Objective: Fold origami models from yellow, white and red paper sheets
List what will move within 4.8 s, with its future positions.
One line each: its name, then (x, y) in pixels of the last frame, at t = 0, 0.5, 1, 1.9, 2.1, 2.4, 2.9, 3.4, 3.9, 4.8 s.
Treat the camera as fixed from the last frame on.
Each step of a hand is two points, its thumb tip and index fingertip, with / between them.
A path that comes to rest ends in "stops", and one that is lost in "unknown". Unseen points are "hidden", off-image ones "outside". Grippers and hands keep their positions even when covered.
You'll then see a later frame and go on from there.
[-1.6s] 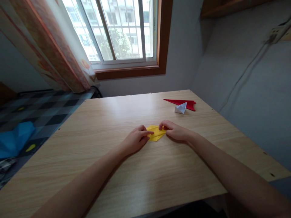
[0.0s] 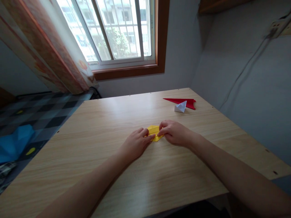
right hand: (165, 133)/(157, 137) (165, 134)/(158, 138) (168, 130)/(160, 134) (164, 133)/(157, 135) (163, 135)/(157, 137) (162, 136)/(157, 138) (163, 136)/(158, 138) (162, 137)/(160, 139) (160, 135)/(159, 137) (161, 134)/(161, 135)

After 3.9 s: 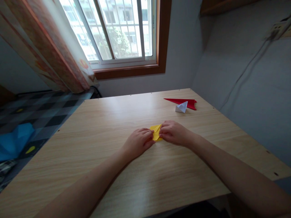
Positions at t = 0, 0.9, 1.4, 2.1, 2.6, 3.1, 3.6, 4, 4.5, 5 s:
left hand: (154, 142)/(155, 139) (154, 140)/(154, 137) (153, 138)/(154, 137) (152, 137)/(155, 136) (152, 138)/(157, 137) (150, 138)/(158, 136) (148, 138)/(155, 135) (149, 140)/(159, 139) stops
right hand: (160, 135)/(160, 137) (162, 134)/(162, 135) (160, 133)/(163, 135) (160, 133)/(163, 134) (160, 132)/(162, 134) (160, 133)/(162, 132) (160, 133)/(162, 132) (158, 133)/(162, 132) (163, 130)/(160, 130) (168, 130)/(162, 128)

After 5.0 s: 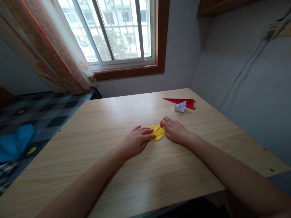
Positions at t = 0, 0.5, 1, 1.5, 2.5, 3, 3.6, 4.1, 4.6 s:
yellow folded origami paper: (157, 133) (156, 132) (155, 132) (155, 132) (153, 126) (154, 132) stops
left hand: (148, 140)/(157, 138) (148, 140)/(157, 138) (147, 139)/(156, 138) (152, 141)/(153, 138) (146, 127)/(147, 129) (149, 131)/(147, 135) (150, 138)/(155, 134) (154, 141)/(156, 137) (154, 140)/(154, 140)
right hand: (167, 130)/(161, 128) (159, 132)/(160, 128) (161, 131)/(158, 130) (162, 136)/(158, 135) (162, 119)/(162, 111) (159, 125)/(160, 127) (163, 125)/(163, 126) (161, 132)/(158, 132) (165, 135)/(158, 137)

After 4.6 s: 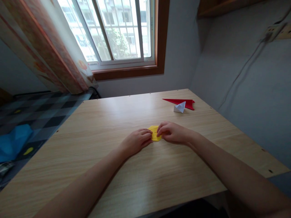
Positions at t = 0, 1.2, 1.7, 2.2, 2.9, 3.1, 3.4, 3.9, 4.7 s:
left hand: (153, 141)/(153, 141) (152, 137)/(151, 137) (150, 136)/(151, 135) (150, 138)/(154, 138) (150, 140)/(157, 138) stops
right hand: (164, 135)/(157, 138) (160, 133)/(161, 136) (158, 132)/(161, 135) (157, 132)/(160, 133) (157, 132)/(160, 132) (157, 132)/(159, 132) (156, 134)/(159, 132) (161, 130)/(158, 130) (159, 132)/(159, 129)

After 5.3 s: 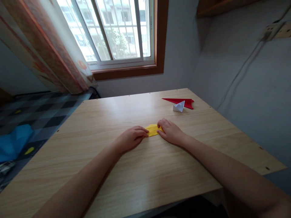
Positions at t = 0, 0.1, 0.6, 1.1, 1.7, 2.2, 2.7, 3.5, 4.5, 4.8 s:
left hand: (144, 136)/(150, 139) (143, 136)/(149, 138) (151, 139)/(155, 136) (151, 137)/(150, 137) (149, 139)/(154, 133) (153, 142)/(154, 136) (153, 139)/(152, 138) (151, 137)/(152, 136) (149, 137)/(153, 136) (149, 137)/(155, 135)
right hand: (159, 131)/(158, 128) (160, 130)/(158, 128) (159, 131)/(154, 129) (162, 132)/(155, 136) (160, 136)/(155, 136) (159, 134)/(156, 136) (160, 136)/(157, 136) (158, 134)/(160, 135) (157, 131)/(159, 130) (157, 131)/(159, 131)

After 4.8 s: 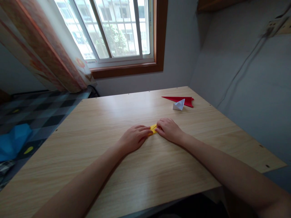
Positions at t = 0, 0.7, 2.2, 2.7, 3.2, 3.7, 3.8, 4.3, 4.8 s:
right hand: (156, 129)/(159, 130) (156, 130)/(158, 129) (160, 126)/(158, 126) (156, 129)/(157, 126) (156, 129)/(157, 126) (157, 129)/(157, 126) (156, 129)/(157, 126) (158, 129)/(156, 126) (156, 129)/(153, 125)

